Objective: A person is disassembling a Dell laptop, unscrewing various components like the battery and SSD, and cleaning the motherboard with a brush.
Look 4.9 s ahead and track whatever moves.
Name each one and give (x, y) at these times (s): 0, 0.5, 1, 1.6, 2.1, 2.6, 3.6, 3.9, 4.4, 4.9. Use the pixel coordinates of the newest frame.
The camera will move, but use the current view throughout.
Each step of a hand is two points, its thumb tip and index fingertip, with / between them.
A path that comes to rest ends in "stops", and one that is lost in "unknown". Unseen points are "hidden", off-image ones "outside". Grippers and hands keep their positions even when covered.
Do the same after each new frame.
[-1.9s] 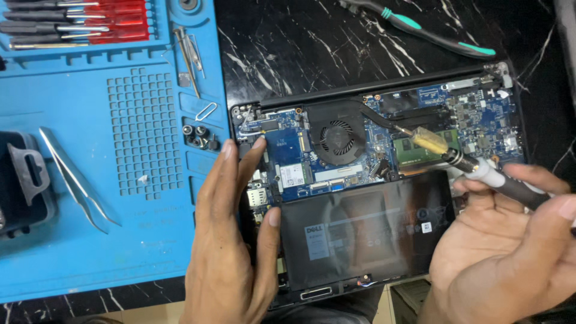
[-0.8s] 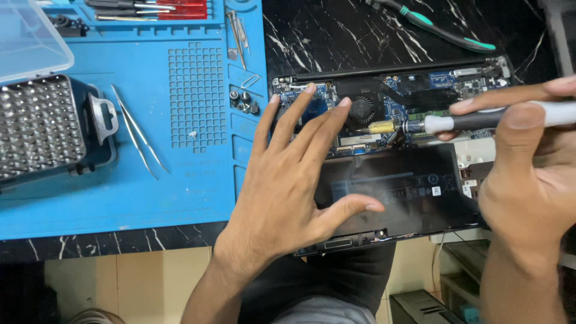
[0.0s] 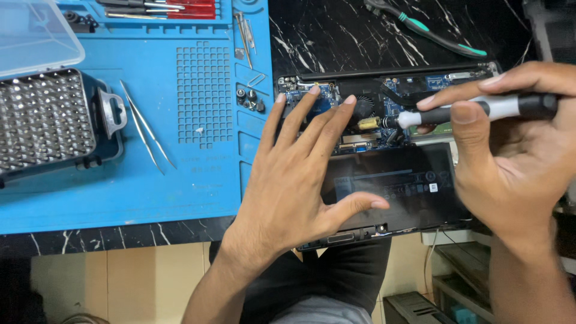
black and white precision screwdriver with yellow magnetizer: (450, 114) (423, 110) (396, 94) (399, 93) (401, 90) (393, 104) outside outside outside outside
left hand: (389, 207)/(351, 98) (388, 209)/(348, 101) (389, 211)/(348, 100) (385, 213)/(341, 104) (362, 205)/(348, 105) (340, 237)/(349, 105) (426, 292)/(402, 177) (446, 252)/(435, 209) (436, 239)/(442, 193) (458, 240)/(496, 164)
right hand: (460, 97)/(497, 85) (406, 107)/(442, 93) (375, 119)/(392, 81) (350, 114)/(422, 72) (355, 109)/(424, 66) (370, 126)/(381, 97) outside outside outside outside

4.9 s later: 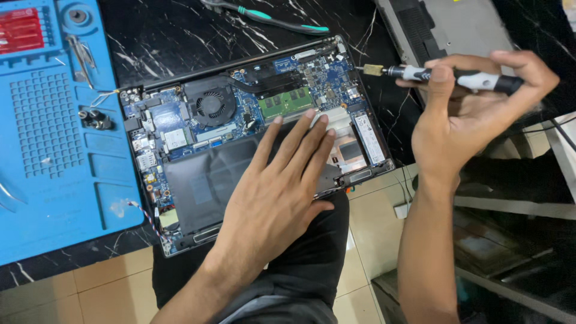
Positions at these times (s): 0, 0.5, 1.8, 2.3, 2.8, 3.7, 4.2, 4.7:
black and white precision screwdriver with yellow magnetizer: (441, 76) (438, 71) hidden (407, 3) (402, 13) (402, 14) (400, 19) (397, 29)
left hand: (331, 211)/(332, 130) (323, 205)/(328, 117) (322, 204)/(326, 122) (321, 200)/(322, 123) (323, 204)/(321, 125) (326, 207)/(324, 127) stops

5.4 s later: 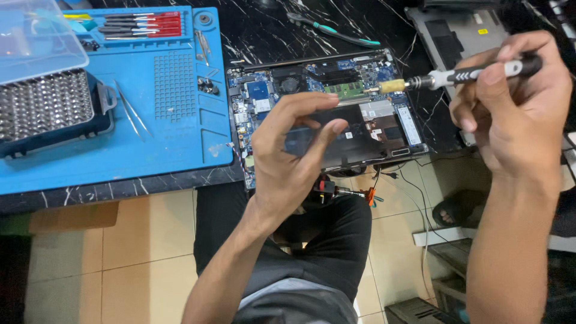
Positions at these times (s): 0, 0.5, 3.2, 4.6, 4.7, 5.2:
black and white precision screwdriver with yellow magnetizer: (457, 77) (391, 62) (331, 37) (437, 110) (436, 109) (433, 106)
left hand: (343, 123)/(335, 104) (337, 146)/(296, 91) (352, 160)/(317, 114) (400, 185)/(382, 138) (400, 184)/(385, 140) (392, 185)/(378, 143)
right hand: (490, 65)/(506, 59) (392, 47)/(422, 37) (311, 38)/(327, 37) (441, 126)/(432, 109) (439, 127)/(428, 109) (439, 127)/(429, 120)

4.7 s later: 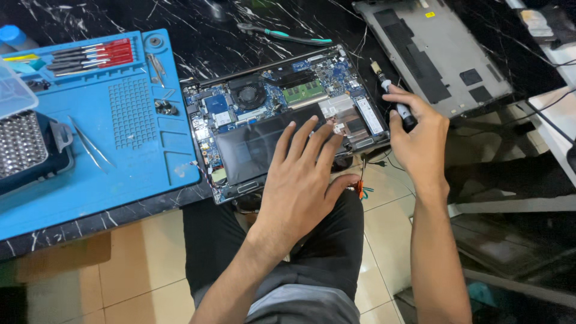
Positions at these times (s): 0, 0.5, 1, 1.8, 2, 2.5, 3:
left hand: (361, 176)/(340, 135) (353, 178)/(334, 139) (344, 164)/(332, 128) (345, 179)/(345, 152) (336, 178)/(326, 138) (281, 117)/(279, 100) (272, 113)/(275, 106)
right hand: (396, 113)/(382, 98) (391, 115)/(381, 109) (349, 147)/(346, 126) (450, 130)/(438, 110) (449, 129)/(437, 118) (438, 125)/(430, 114) (434, 122)/(430, 110)

